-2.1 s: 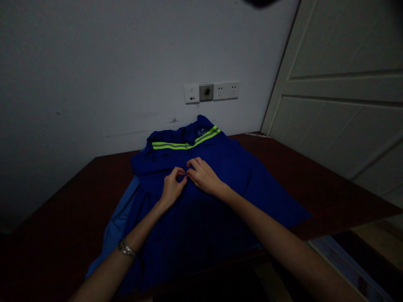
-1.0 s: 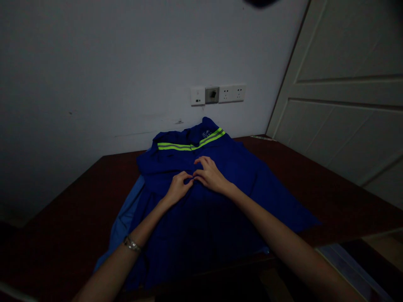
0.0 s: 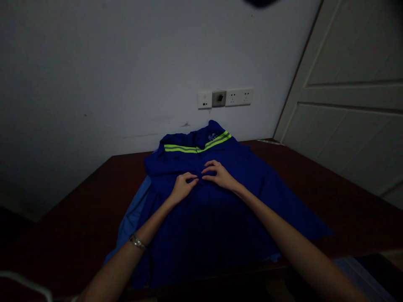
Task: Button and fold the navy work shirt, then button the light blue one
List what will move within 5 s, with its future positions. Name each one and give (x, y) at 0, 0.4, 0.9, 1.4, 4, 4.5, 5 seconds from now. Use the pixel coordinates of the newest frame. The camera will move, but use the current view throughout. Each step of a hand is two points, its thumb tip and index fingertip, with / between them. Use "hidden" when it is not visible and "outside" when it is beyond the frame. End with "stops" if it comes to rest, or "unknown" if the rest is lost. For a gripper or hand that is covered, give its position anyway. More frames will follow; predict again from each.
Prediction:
navy work shirt with reflective stripe: (208, 205) (208, 204) (208, 204) (207, 205) (208, 189) (210, 185) (210, 181)
left hand: (198, 179)/(199, 178) (198, 179)/(198, 177) (196, 176)/(196, 179) (194, 181)/(195, 180) (162, 157)/(163, 154) (184, 185)/(185, 176) (184, 186)/(185, 177)
right hand: (203, 178)/(202, 174) (202, 179)/(200, 176) (200, 182)/(199, 181) (199, 182)/(198, 180) (263, 154)/(258, 152) (252, 154)/(255, 154) (250, 151)/(251, 148)

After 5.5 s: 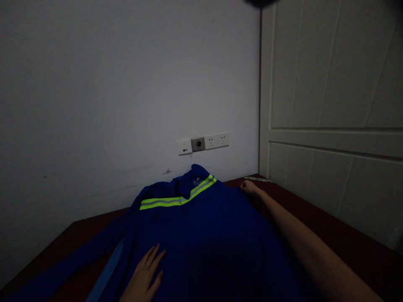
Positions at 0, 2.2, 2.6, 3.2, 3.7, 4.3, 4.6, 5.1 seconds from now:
navy work shirt with reflective stripe: (198, 243) (199, 248) (195, 254) (186, 270) (182, 281) (176, 290) (177, 287) (185, 275)
left hand: (159, 272)/(166, 252) (160, 269)/(165, 252) (156, 264)/(162, 250) (146, 258)/(148, 251) (130, 285)/(137, 273) (144, 266)/(148, 254) (178, 231)/(179, 227) (192, 217)/(193, 217)
right hand: (244, 190)/(242, 190) (273, 154)/(272, 155) (221, 195)/(215, 195) (226, 277)/(221, 281) (157, 300)/(155, 282) (172, 245)/(173, 234) (189, 232)/(190, 220) (196, 227)/(196, 214)

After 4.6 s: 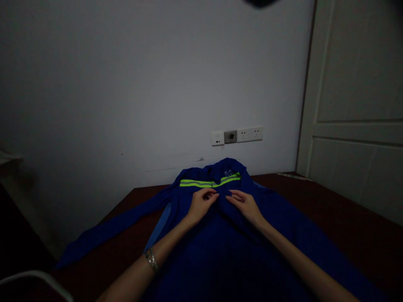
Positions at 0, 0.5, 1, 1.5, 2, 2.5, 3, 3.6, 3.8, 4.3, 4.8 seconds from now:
navy work shirt with reflective stripe: (217, 231) (223, 226) (220, 223) (218, 218) stops
left hand: (218, 196)/(218, 194) (229, 188)/(228, 190) (224, 187)/(223, 188) (213, 179)/(213, 178) (212, 179)/(212, 177) (231, 191)/(229, 183) (222, 183)/(224, 187) (215, 180)/(213, 184) (218, 180)/(216, 186) (220, 181)/(220, 185) (221, 181)/(220, 185)
right hand: (227, 197)/(226, 192) (232, 196)/(231, 189) (230, 193)/(224, 184) (237, 184)/(238, 182) (244, 181)/(243, 180) (236, 179)/(236, 179) (232, 179)/(230, 180) (236, 182)/(231, 183) (234, 187)/(227, 185) (227, 182)/(227, 182) (228, 185)/(225, 186)

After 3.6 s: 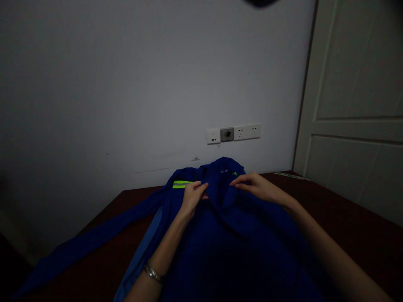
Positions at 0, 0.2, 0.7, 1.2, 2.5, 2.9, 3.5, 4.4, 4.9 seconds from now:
navy work shirt with reflective stripe: (217, 230) (217, 230) (217, 231) (218, 231) (218, 232) (218, 233) (216, 232) (220, 241) (223, 249)
left hand: (211, 184)/(209, 189) (214, 184)/(212, 191) (217, 185)/(217, 189) (218, 185)/(216, 190) (224, 194)/(223, 192) (225, 196)/(224, 196) (198, 201)/(200, 201) (196, 205)/(199, 204) (160, 252)/(156, 258)
right hand: (235, 186)/(229, 187) (232, 192)/(224, 189) (225, 187)/(224, 186) (225, 190)/(223, 191) (224, 193)/(221, 193) (224, 193)/(216, 184) (295, 164)/(299, 167) (307, 225)/(308, 222) (331, 256)/(333, 250)

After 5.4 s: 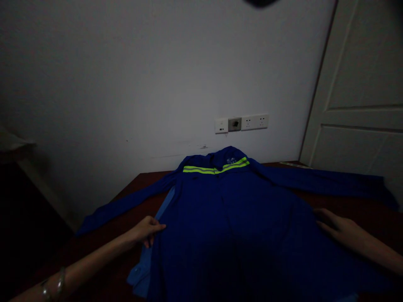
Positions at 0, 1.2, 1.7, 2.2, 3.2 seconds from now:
navy work shirt with reflective stripe: (224, 218) (223, 220) (218, 222) (219, 228) (219, 229)
left hand: (169, 225)/(159, 233) (149, 243)/(150, 241) (141, 239)/(132, 250) unknown
right hand: (317, 221)/(310, 214) (328, 239)/(324, 241) unknown

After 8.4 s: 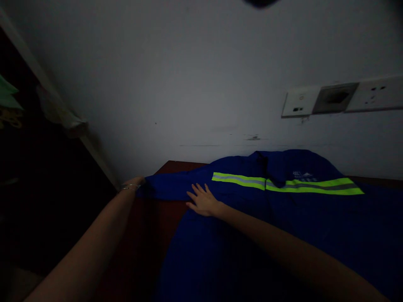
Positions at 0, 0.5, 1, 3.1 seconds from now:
navy work shirt with reflective stripe: (268, 235) (267, 234) (265, 233) (263, 223)
right hand: (187, 202)/(188, 190) (287, 149)/(283, 148) (287, 151)/(284, 148) (282, 144)/(278, 148)

